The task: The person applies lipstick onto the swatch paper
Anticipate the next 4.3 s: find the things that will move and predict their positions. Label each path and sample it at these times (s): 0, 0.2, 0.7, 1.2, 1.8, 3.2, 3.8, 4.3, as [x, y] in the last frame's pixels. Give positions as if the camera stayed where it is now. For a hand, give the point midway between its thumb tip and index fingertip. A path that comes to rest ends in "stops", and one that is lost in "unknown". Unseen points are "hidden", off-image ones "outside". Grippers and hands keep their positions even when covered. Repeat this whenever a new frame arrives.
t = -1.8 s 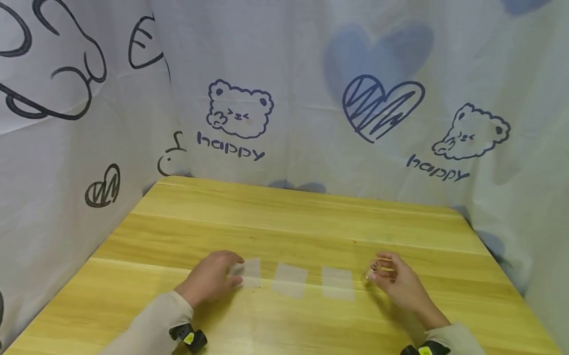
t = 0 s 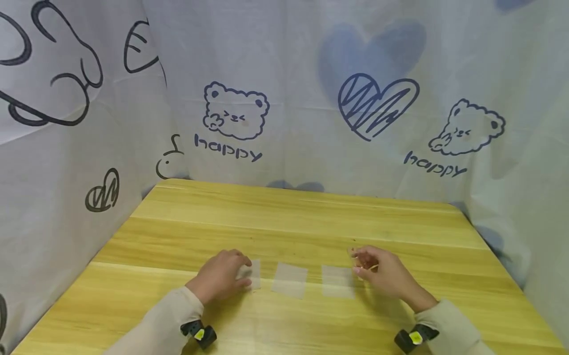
red lipstick tube: [365, 266] [359, 264] [342, 262] [324, 264] [310, 266] [327, 261] [337, 261] [338, 264]
clear lipstick cap: [356, 255] [345, 255] [326, 256] [308, 263] [292, 266] [290, 262] [291, 268] [289, 279]
left hand: [251, 269] [256, 266] [275, 261] [287, 260] [294, 264] [287, 261] [286, 268] [287, 278]
right hand: [346, 256] [339, 256] [328, 257] [313, 260] [301, 261] [319, 259] [328, 258] [332, 262]

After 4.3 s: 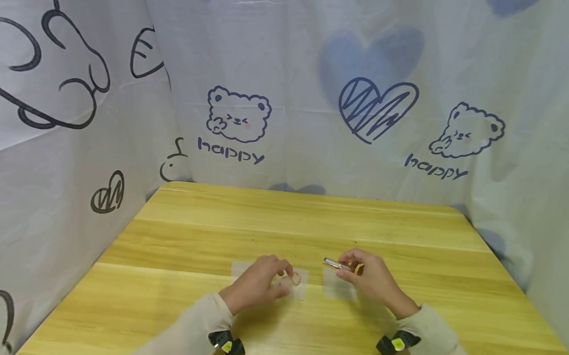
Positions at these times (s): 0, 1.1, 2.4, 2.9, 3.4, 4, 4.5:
red lipstick tube: [340, 265] [334, 272] [318, 257] [308, 262] [305, 261] [304, 259] [303, 255]
clear lipstick cap: [291, 279] [283, 302] [283, 309] stops
left hand: [289, 278] [281, 307] [295, 248] [295, 248] [292, 246] stops
right hand: [333, 263] [328, 270] [313, 254] [300, 260] [297, 259] [297, 254] [299, 251]

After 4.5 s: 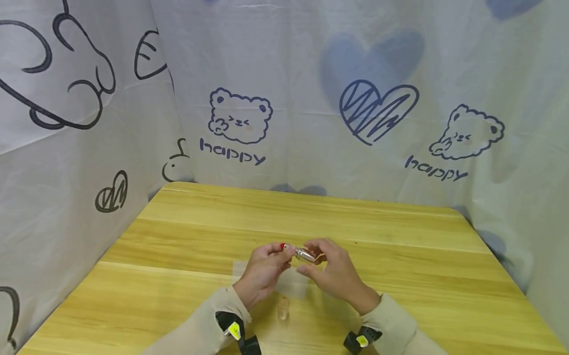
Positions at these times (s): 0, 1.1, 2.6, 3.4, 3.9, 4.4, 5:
red lipstick tube: [303, 254] [301, 246] [287, 248] [270, 254] [264, 258] stops
translucent swatch paper square: [239, 270] [239, 270] [251, 272] stops
left hand: [291, 244] [272, 243] [244, 269] stops
right hand: [300, 250] [302, 245] [288, 244] [274, 249] [268, 253] [263, 252] [262, 253]

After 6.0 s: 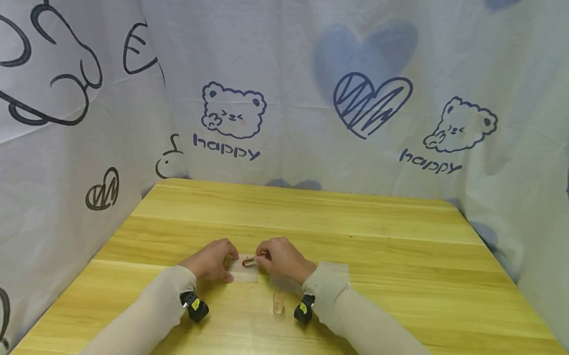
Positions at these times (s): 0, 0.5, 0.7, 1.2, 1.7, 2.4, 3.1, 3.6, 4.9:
red lipstick tube: [253, 260] [253, 265] [253, 269] [253, 274] [257, 265] [284, 250] [306, 247] [313, 246] [316, 244]
translucent swatch paper square: [244, 269] [244, 269] [244, 269] [244, 269] [244, 269] [252, 272] [242, 272] [239, 271] [227, 259]
left hand: [236, 265] [236, 264] [235, 264] [236, 265] [235, 265] [255, 256] [241, 260] [238, 259] [278, 268]
right hand: [255, 253] [255, 259] [255, 262] [255, 267] [261, 258] [285, 245] [304, 243] [312, 243] [316, 241]

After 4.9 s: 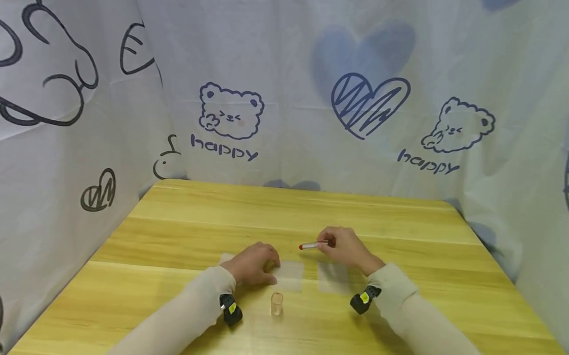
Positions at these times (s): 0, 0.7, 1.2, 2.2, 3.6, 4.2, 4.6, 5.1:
red lipstick tube: [314, 245] [305, 252] [302, 255] [301, 259] [302, 274] [303, 268] [312, 258] [331, 250]
left hand: [277, 268] [280, 266] [279, 266] [279, 267] [279, 266] [279, 267] [288, 261] [307, 265]
right hand: [314, 242] [305, 247] [302, 250] [301, 253] [301, 265] [303, 261] [313, 252] [329, 245]

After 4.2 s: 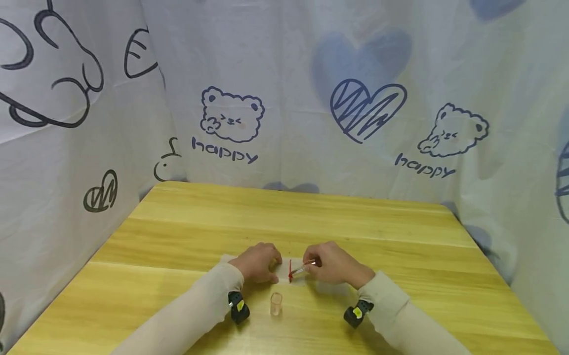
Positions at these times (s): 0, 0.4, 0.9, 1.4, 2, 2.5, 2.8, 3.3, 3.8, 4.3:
red lipstick tube: [302, 269] [311, 259] [330, 251] [337, 255] [336, 257] [337, 259] [337, 262] [338, 268] [338, 277] [338, 275]
translucent swatch paper square: [332, 287] [332, 287] [332, 287] [332, 287] [330, 271] stops
left hand: [279, 268] [287, 262] [306, 266] [314, 281] stops
right hand: [302, 262] [312, 253] [328, 247] [336, 251] [334, 252] [334, 255] [335, 257] [336, 261] [336, 267] [337, 268]

